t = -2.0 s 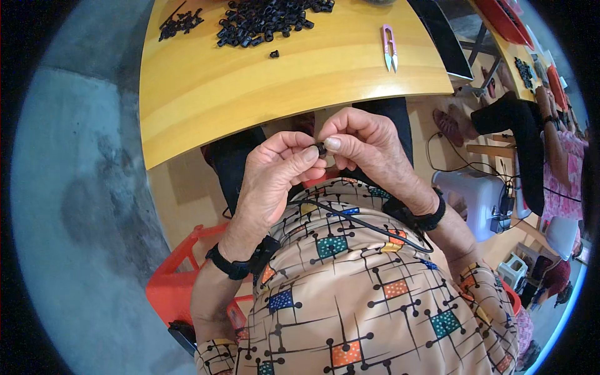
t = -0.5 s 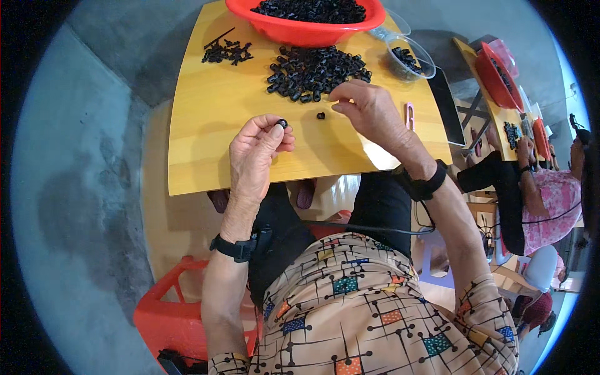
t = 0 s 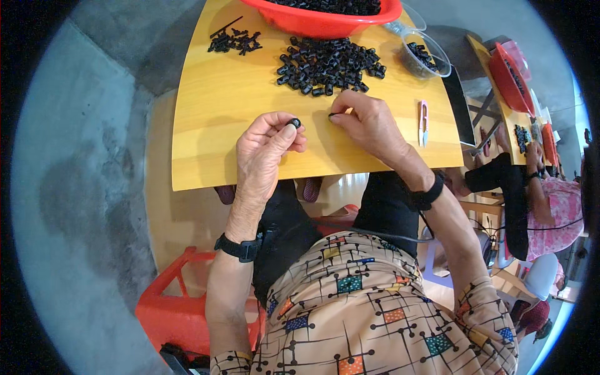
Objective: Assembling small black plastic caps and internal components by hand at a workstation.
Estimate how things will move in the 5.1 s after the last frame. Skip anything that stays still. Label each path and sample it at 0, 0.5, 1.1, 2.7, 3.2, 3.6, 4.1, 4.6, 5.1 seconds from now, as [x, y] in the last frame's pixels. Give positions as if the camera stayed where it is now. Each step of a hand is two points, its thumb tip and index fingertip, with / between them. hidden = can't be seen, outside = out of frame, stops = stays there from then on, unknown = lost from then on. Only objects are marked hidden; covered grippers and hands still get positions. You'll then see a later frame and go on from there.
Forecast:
black plastic cap: [294, 123] [347, 186] [366, 251] [377, 222] [393, 159] [444, 53] hidden hidden hidden
small black plastic insert: [332, 116] [364, 188] [374, 252] [384, 221] [403, 161] hidden hidden hidden hidden
left hand: [291, 127]/[293, 117] [343, 190]/[344, 178] [363, 256]/[363, 249] [376, 222]/[379, 218] [366, 159]/[367, 147] [272, 96]/[268, 75] [275, 105]/[274, 78] [281, 107]/[282, 81] [280, 109]/[279, 82]
right hand: [337, 117]/[340, 112] [366, 192]/[367, 184] [375, 258]/[380, 252] [379, 226]/[382, 221] [406, 161]/[405, 167] [447, 57]/[448, 65] [417, 118]/[418, 116] [371, 120]/[375, 106] [367, 118]/[375, 98]

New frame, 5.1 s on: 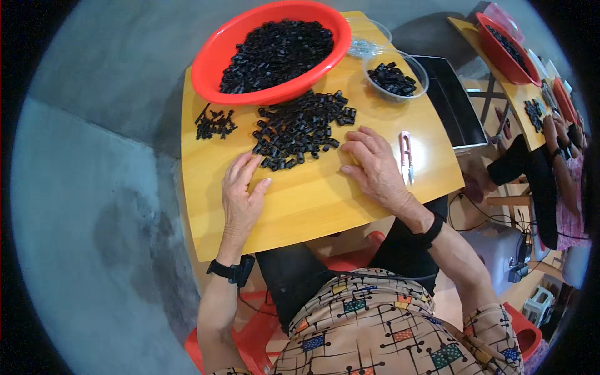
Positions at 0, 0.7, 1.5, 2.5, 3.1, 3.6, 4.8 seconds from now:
bunch of small metal springs: hidden hidden hidden hidden [363, 30] [377, 90] [373, 130]
left hand: [268, 182]/[260, 158] [259, 183]/[252, 163] [255, 185]/[254, 168] [255, 182]/[254, 169] [255, 178]/[256, 166] [254, 176]/[254, 164] [256, 173]/[254, 163]
right hand: [348, 170]/[350, 148] [412, 90]/[408, 75] [359, 55]/[334, 43] [358, 44]/[355, 41] [363, 30]/[363, 32] [373, 98]/[371, 96] [388, 129]/[381, 117]

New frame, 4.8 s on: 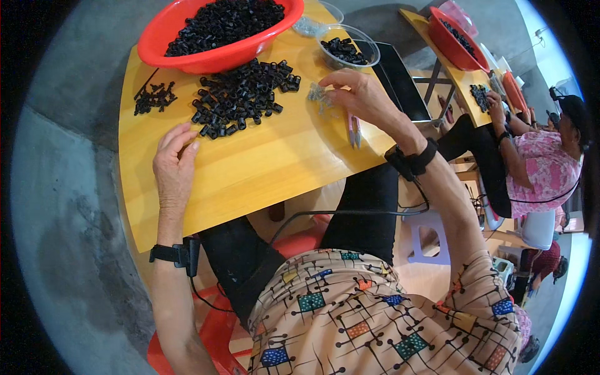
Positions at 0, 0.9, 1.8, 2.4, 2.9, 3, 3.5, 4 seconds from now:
left hand: [195, 145]/[193, 134] [194, 143]/[193, 133] [193, 143]/[193, 133] [191, 144]/[191, 134] [194, 142]/[194, 133] [194, 142]/[193, 133] [195, 145]/[194, 133] [233, 128]/[234, 116]
right hand: [336, 96]/[328, 85] [349, 122]/[350, 106] [338, 123]/[340, 120] [326, 142]/[331, 139] [332, 137]/[336, 134] [335, 135]/[338, 133] [335, 136]/[337, 134] [325, 138]/[326, 134]

